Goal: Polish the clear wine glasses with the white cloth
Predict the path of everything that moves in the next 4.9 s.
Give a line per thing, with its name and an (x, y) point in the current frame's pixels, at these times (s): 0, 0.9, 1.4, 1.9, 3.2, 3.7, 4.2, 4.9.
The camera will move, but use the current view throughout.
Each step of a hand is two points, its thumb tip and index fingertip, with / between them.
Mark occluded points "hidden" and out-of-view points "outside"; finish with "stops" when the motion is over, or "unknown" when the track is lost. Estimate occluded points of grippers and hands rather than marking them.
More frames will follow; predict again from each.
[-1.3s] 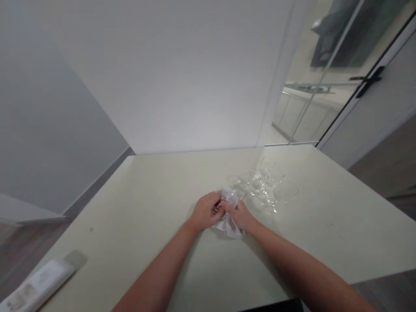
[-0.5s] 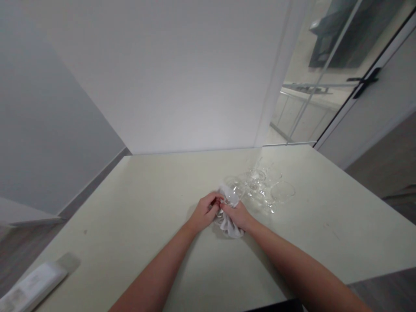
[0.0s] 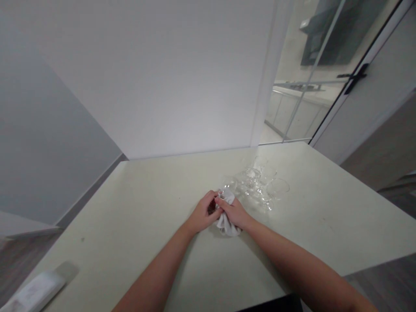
white cloth: (227, 216) (225, 199) (224, 206) (224, 210) hidden hidden (221, 214) (222, 212)
clear wine glass: (219, 202) (202, 194) (202, 193) (203, 192) hidden hidden (234, 187) (234, 187)
left hand: (222, 208)/(224, 197) (215, 196)/(211, 206) (214, 193)/(212, 196) (214, 197)/(208, 195) unknown

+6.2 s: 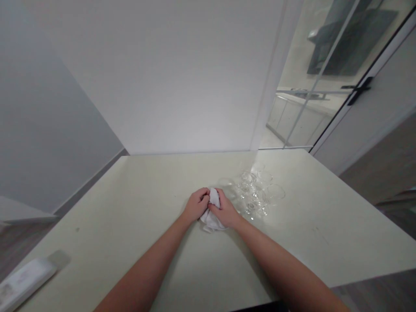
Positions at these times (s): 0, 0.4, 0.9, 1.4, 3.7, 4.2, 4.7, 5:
white cloth: (211, 212) (211, 217) (208, 215) hidden (214, 231) (209, 226) (203, 221) (204, 223)
clear wine glass: (272, 197) (272, 197) (272, 197) (272, 197) (272, 197) (262, 195) (147, 214) (147, 219)
pair of clear wine glasses: hidden hidden (259, 187) (259, 187) (259, 187) (251, 198) (160, 201) (162, 206)
bunch of clear wine glasses: (247, 181) (247, 181) (247, 181) (240, 179) (159, 184) stops
left hand: (208, 197)/(210, 200) (213, 190)/(214, 191) (246, 178)/(253, 165) (241, 170)/(244, 170) (262, 191)/(275, 185) (255, 185)/(261, 190) (142, 203)/(150, 200) (150, 206)/(153, 206)
right hand: (209, 206)/(210, 191) (210, 207)/(208, 199) (207, 209)/(208, 202) unknown

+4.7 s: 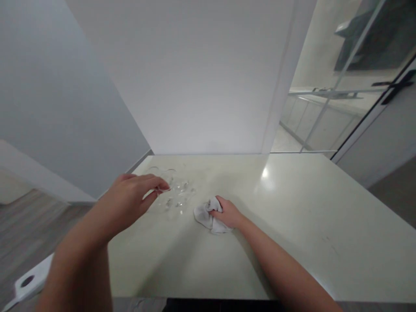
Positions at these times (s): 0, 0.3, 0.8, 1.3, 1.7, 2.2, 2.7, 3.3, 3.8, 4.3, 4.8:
white cloth: (211, 216) (211, 217) (227, 209) (134, 219) (110, 241) (164, 194) (190, 199) (179, 195) (179, 197) (211, 202) (224, 206)
clear wine glass: hidden hidden (125, 218) (128, 228) (130, 236) (174, 175) (188, 184) (172, 187) (171, 187) (168, 184) (168, 184)
clear wine glass: (164, 201) (164, 206) (192, 219) (194, 218) (205, 220) (168, 227) (121, 236) (126, 232) (129, 230) (153, 219) (165, 214)
pair of clear wine glasses: (174, 192) (176, 198) (201, 209) (201, 208) (209, 207) (174, 211) (134, 215) (135, 214) (136, 212) (159, 202) (167, 196)
left hand: (161, 192)/(167, 191) (167, 196)/(169, 197) (185, 213)/(191, 211) (189, 213)/(194, 212) (199, 215)/(203, 213) unknown
right hand: (210, 213)/(211, 208) (211, 213)/(214, 210) (226, 201)/(223, 195) (77, 264)/(78, 249) (119, 238)/(114, 233) (148, 193)/(161, 168) (178, 193)/(188, 175) (166, 196)/(176, 182) (173, 195)/(180, 187) (203, 198)/(209, 191) (218, 197)/(222, 193)

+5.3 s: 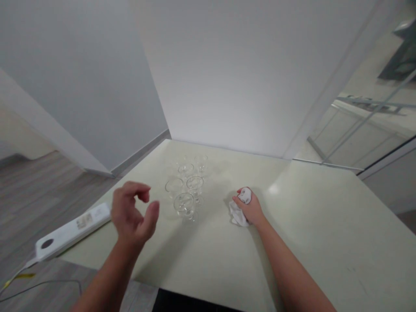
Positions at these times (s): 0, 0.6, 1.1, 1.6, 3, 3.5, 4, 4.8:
white cloth: (239, 207) (240, 209) (239, 208) (239, 208) (251, 203) (245, 206) (247, 207) (251, 202)
left hand: (160, 201)/(150, 186) (199, 212)/(179, 193) (191, 216)/(168, 195) (180, 265)/(181, 251) (246, 196)/(239, 205) (242, 195)/(237, 200) (253, 210)/(248, 209) (247, 199)/(243, 201)
right hand: (234, 197)/(238, 194) (234, 197)/(238, 194) (234, 197)/(237, 194) (234, 196)/(238, 193) (259, 192)/(260, 194) (254, 197)/(258, 196) (252, 199)/(249, 202) (258, 197)/(249, 193)

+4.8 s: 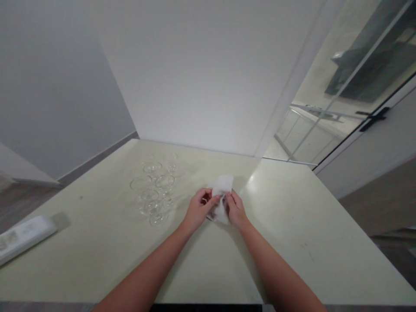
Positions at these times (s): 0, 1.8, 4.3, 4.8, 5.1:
white cloth: (221, 198) (221, 203) hidden (229, 203) (238, 199)
clear wine glass: (154, 211) (154, 211) (154, 211) (151, 217) (227, 194)
left hand: (217, 196)/(214, 198) (212, 198)/(213, 199) (167, 214)/(134, 208) (173, 215)/(151, 203) (225, 203)/(230, 184)

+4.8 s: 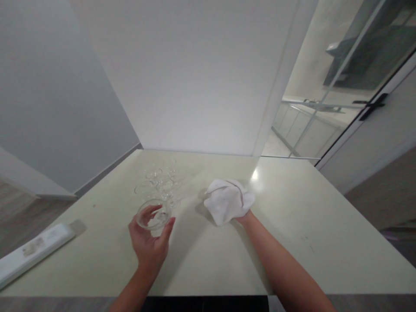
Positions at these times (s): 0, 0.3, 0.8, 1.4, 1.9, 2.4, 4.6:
white cloth: (228, 201) (236, 197) (231, 200) stops
clear wine glass: (154, 218) (225, 193) (222, 194) (221, 194) (222, 192) (220, 195) (221, 191)
left hand: (173, 214)/(153, 205) (224, 202)/(228, 184) (209, 184)/(212, 194) (210, 185)/(213, 193) (211, 185)/(212, 191) (219, 199)/(218, 194) (205, 182)/(208, 191)
right hand: (240, 190)/(228, 186) (233, 186)/(226, 184) (224, 197)/(225, 190) (225, 196)/(227, 189) (223, 198)/(226, 193) (229, 190)/(228, 186) (235, 186)/(229, 190)

